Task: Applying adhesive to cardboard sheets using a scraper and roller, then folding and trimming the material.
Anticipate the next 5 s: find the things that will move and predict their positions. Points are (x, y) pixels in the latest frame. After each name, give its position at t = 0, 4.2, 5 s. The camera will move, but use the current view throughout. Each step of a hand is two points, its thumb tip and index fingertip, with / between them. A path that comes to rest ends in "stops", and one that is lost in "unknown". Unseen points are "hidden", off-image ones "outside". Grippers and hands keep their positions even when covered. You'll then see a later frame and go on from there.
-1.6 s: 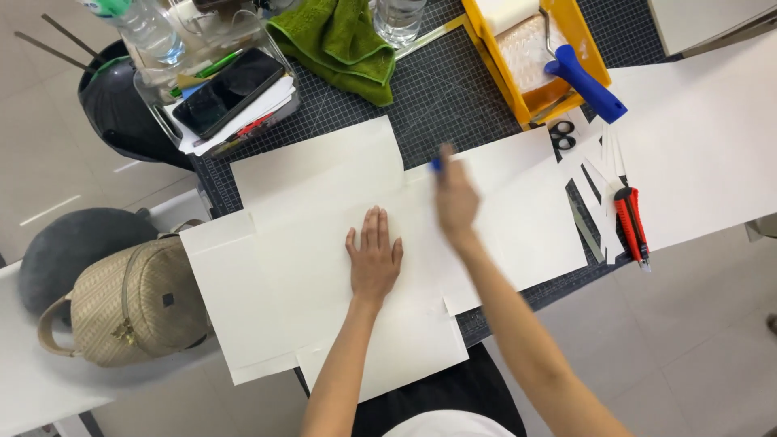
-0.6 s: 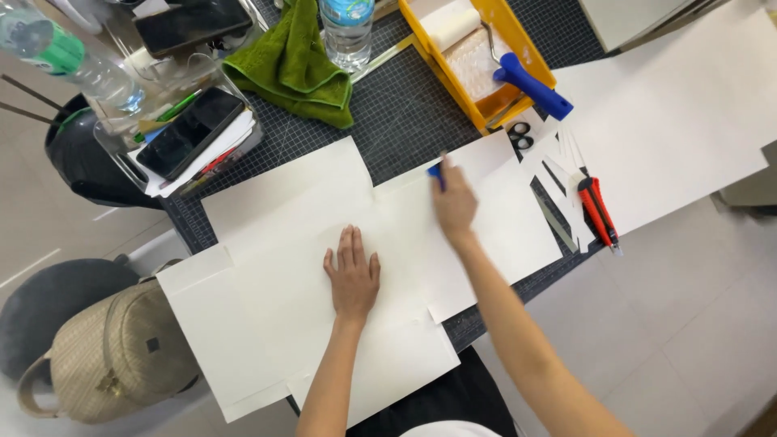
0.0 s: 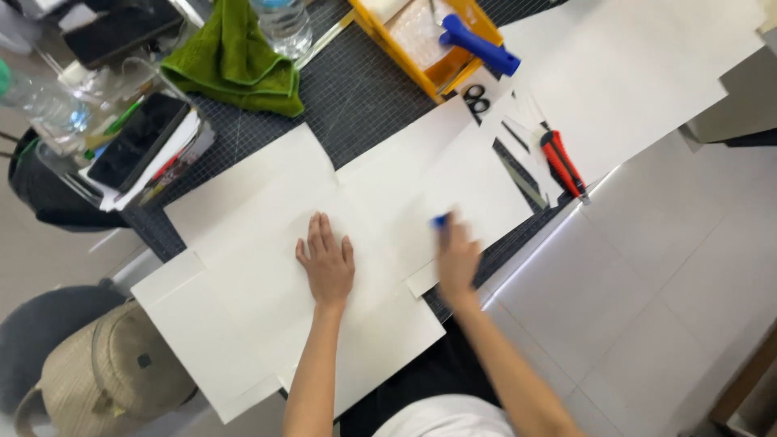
blue and black scraper: (442, 223) (473, 243) (255, 241)
left hand: (345, 243)/(325, 220) (218, 288)/(232, 269) (250, 279)/(209, 290)
right hand: (442, 237)/(449, 216) (475, 227)/(485, 212) (258, 241)/(253, 237)

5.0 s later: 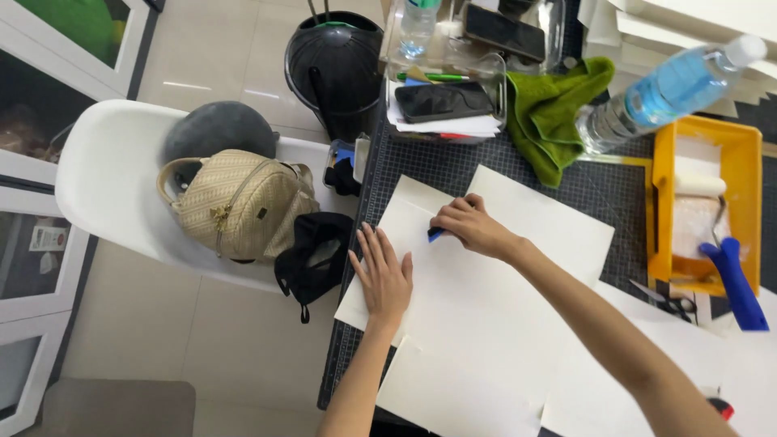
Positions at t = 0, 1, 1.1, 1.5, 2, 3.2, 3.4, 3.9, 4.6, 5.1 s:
blue and black scraper: (436, 232) (377, 207) (353, 197) (491, 271) (561, 356) (583, 416) (583, 414) (600, 419) (597, 409) (570, 390)
cross-shaped white cardboard sheet: (498, 310) (498, 310) (498, 310) (519, 262) (498, 318) (504, 313) stops
right hand: (439, 234)/(437, 227) (389, 199)/(367, 198) (366, 191)/(348, 191) (485, 267)/(495, 249) (557, 363)/(579, 352) (578, 414)/(606, 409) (576, 414)/(603, 409) (594, 415)/(621, 422) (581, 401)/(610, 402) (565, 388)/(594, 387)

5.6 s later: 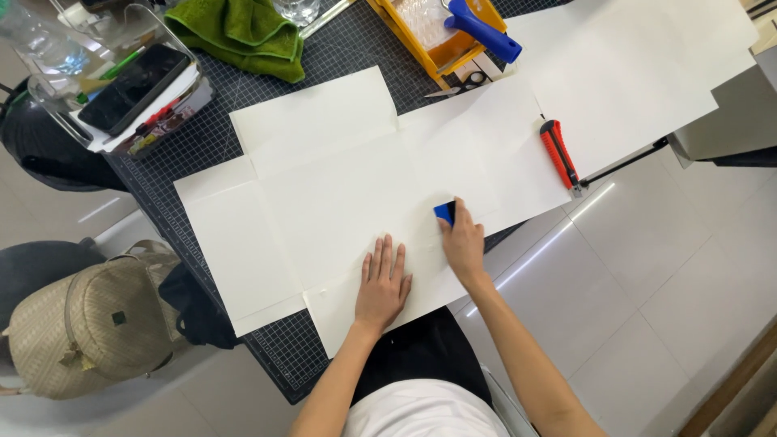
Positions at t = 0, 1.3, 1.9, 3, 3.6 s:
blue and black scraper: (446, 214) (431, 151) (414, 129) (460, 140) (462, 209)
right hand: (445, 217)/(461, 196) (437, 155)/(448, 131) (417, 131)/(429, 106) (455, 149)/(469, 127) (465, 212)/(479, 191)

